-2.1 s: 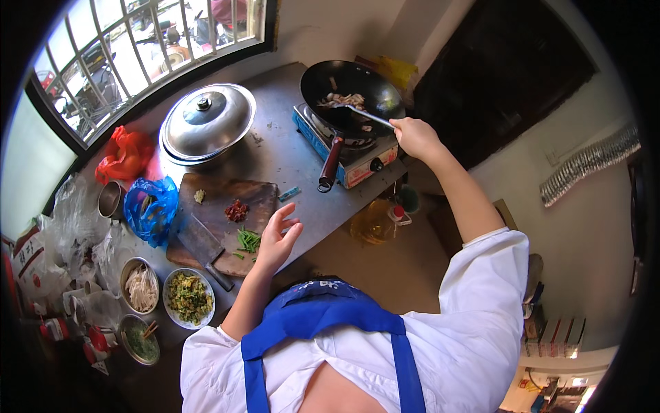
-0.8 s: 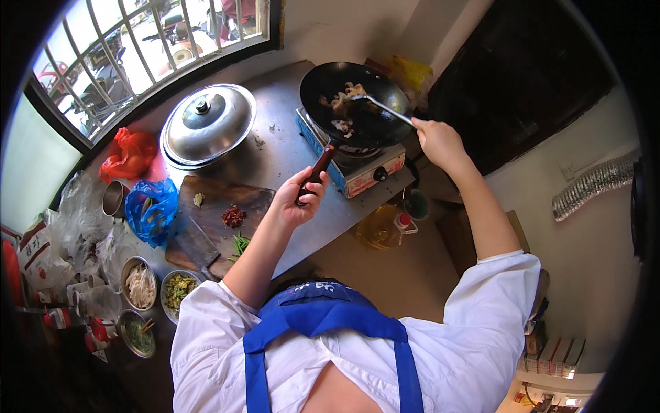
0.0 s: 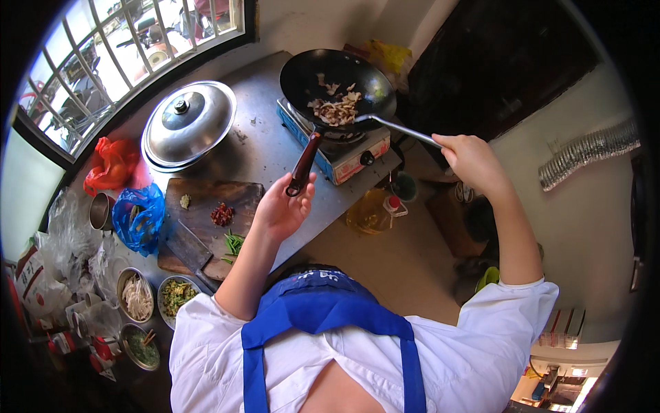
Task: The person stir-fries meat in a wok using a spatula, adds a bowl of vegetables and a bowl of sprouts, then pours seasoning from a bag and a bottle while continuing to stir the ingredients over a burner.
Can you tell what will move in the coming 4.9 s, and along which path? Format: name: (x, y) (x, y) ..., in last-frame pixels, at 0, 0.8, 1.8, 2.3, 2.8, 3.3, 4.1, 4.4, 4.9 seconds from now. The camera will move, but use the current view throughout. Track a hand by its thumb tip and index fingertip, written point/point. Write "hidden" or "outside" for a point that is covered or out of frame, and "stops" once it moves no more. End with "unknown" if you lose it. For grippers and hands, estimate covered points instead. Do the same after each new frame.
long metal spatula: (398, 128) (361, 94) (370, 85) (399, 114) (383, 98) (376, 79) (391, 98) (392, 102) (389, 109)
sliced meat pieces: (336, 108) (325, 98) (329, 99) (336, 106) (329, 97) (342, 97) (354, 105) stops
left hand: (288, 174)/(305, 171) (282, 187)/(296, 186) (286, 186)/(297, 183) (286, 187)/(296, 183) (283, 182)/(294, 172) (288, 180)/(287, 162) (260, 221)/(266, 214) (165, 336)/(164, 333) (127, 244)/(126, 238)
right hand: (446, 148)/(436, 138) (396, 116)/(386, 107) (400, 102)/(393, 95) (442, 134)/(434, 122) (428, 97)/(415, 90) (402, 85)/(394, 80) (425, 110)/(418, 102) (424, 118)/(419, 109) (416, 125)/(414, 116)

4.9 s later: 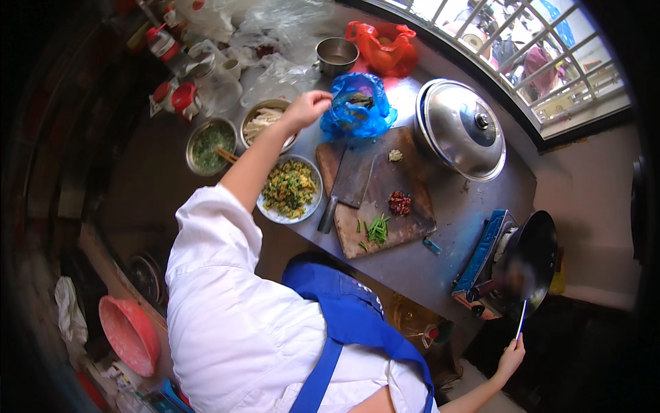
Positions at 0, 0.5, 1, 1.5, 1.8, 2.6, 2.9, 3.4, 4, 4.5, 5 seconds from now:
long metal spatula: (523, 312) (526, 297) (530, 304) (538, 295) (539, 314) (538, 318) (536, 312) (536, 316) (515, 294) (546, 301) (544, 327)
sliced meat pieces: (515, 280) (515, 280) (517, 273) (520, 276) (520, 280) (525, 291) (533, 298) (540, 297) (528, 287) stops
steel cup with handle: (336, 56) (321, 53) (321, 40) (410, 194) (435, 223) (438, 215) (467, 211) (473, 208) (499, 209) (535, 242) (534, 258)
left hand: (327, 104)/(330, 99) (313, 69)/(306, 74) (300, 56)/(300, 56) (369, 196)/(372, 198) (398, 231)/(400, 232) (401, 225)/(400, 228) (433, 213)/(433, 215) (439, 202)/(439, 204) (473, 197)/(472, 197) (535, 225)/(523, 224) (539, 249)/(528, 248)
right hand: (516, 340)/(521, 334) (520, 334)/(525, 327) (523, 339)/(526, 334) (541, 328)/(540, 324) (544, 344)/(544, 341) (545, 348)/(546, 345) (544, 340)/(547, 332) (548, 342)/(550, 337) (503, 325)/(509, 319) (530, 335)/(537, 329) (526, 365)/(534, 358)

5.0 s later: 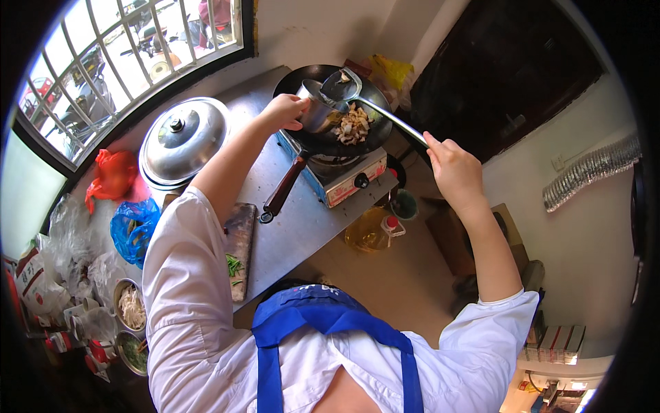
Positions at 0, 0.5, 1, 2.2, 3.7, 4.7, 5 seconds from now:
long metal spatula: (390, 117) (388, 128) (349, 142) (378, 110) (371, 102) (392, 125) (390, 128)
steel cup with handle: (320, 106) (285, 97) (260, 91) (309, 105) (291, 103) (299, 99) (292, 88)
left hand: (310, 99)/(306, 111) (266, 93)/(264, 100) (235, 93)/(239, 101) (296, 96)/(294, 106) (270, 98)/(270, 106) (287, 92)/(284, 103) (273, 82)/(272, 91)
right hand: (431, 151)/(428, 136) (434, 146)/(423, 136) (379, 167)/(374, 159) (429, 148)/(418, 129) (408, 139)/(402, 123) (434, 156)/(426, 142) (432, 149)/(423, 142)

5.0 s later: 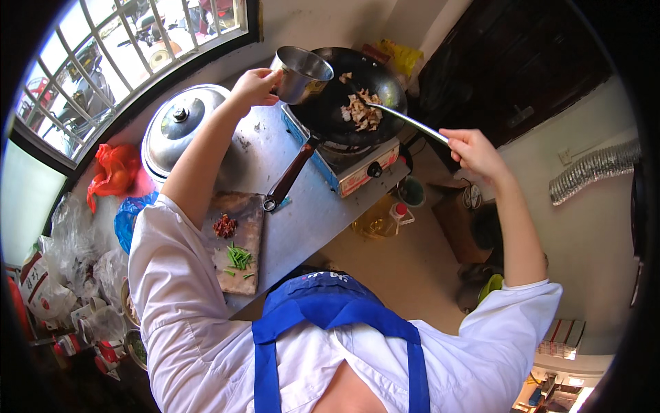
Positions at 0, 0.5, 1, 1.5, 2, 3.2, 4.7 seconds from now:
long metal spatula: (406, 119) (365, 129) (372, 100) (412, 100) (415, 105) (356, 101) (354, 122)
sliced meat pieces: (362, 110) (361, 106) (362, 109) (362, 109) (362, 109) (325, 102) (321, 116)
steel cup with handle: (301, 74) (289, 76) (289, 81) (329, 91) (316, 90) (247, 153) (242, 154)
left hand: (282, 69)/(280, 78) (267, 75)/(268, 84) (265, 79)/(265, 87) (314, 86)/(311, 94) (297, 87)/(298, 97) (242, 177)/(235, 176) (259, 293)/(257, 285)
right hand: (450, 141)/(439, 133) (398, 156)/(394, 146) (407, 138)/(403, 122) (461, 138)/(452, 118) (467, 136)/(458, 120) (392, 133)/(384, 118) (242, 254)/(243, 258)

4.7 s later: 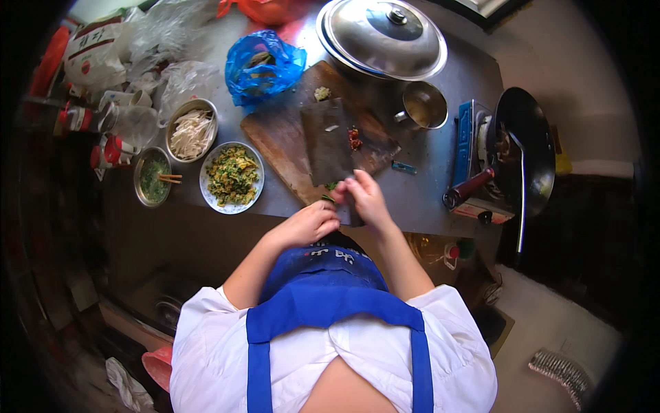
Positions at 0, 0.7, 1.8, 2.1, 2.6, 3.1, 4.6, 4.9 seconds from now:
cleaver with dark handle: (328, 145) (384, 139) (580, 189) (576, 209) (367, 110) (323, 112) (329, 131) (333, 129)
pile of chopped red chilies: (355, 138) (355, 138) (531, 129) (520, 139) (504, 154) hidden hidden hidden
small pile of minced garlic: (322, 94) (322, 94) (322, 94) (322, 94) (322, 94) (325, 103) (391, 15) (376, 17)
left hand: (328, 223)/(331, 214) (358, 138)/(345, 121) (538, 125)/(537, 117) (520, 134)/(518, 130) (320, 96)/(324, 84) (330, 105)/(334, 88) (391, 19)/(402, 11) (377, 22)/(389, 10)
right hand: (349, 179)/(345, 181) (387, 177)/(389, 185) (504, 177)/(498, 179) (526, 216)/(520, 219) (361, 178)/(356, 182) (309, 153)/(306, 156) (365, 200)/(370, 177) (354, 163)/(351, 149)

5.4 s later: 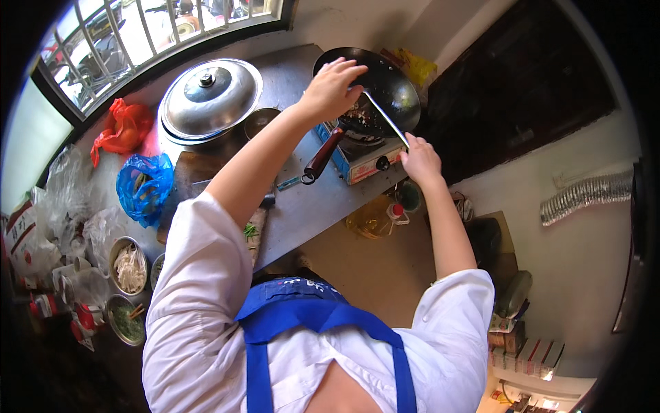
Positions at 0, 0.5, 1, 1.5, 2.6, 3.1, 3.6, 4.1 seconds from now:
long metal spatula: (386, 118) (391, 124) (380, 114) (393, 102) (376, 93) (413, 118) (380, 107) (394, 115)
sliced meat pieces: (356, 109) (352, 97) (350, 89) (348, 89) (367, 103) (367, 101) (354, 97) (358, 97)
pile of chopped red chilies: hidden (345, 103) (347, 96) (344, 92) (361, 105) (354, 105) (356, 95) (348, 100)
white bowl of chopped vegetables: (158, 271) (158, 271) (176, 285) (176, 284) (218, 211) (245, 166) (240, 164) (221, 186)
left hand: (353, 94)/(357, 72) (169, 284)/(167, 278) (189, 305)/(196, 304) (191, 307)/(187, 306) (193, 253)/(190, 239) (198, 215)/(201, 199) (195, 211)/(198, 197) (192, 231)/(194, 217)
right hand: (405, 151)/(408, 135) (428, 141)/(421, 133) (416, 141)/(408, 128) (423, 121)/(419, 114) (412, 115)/(404, 107) (447, 135)/(439, 129) (407, 132)/(402, 127) (431, 129)/(426, 125)

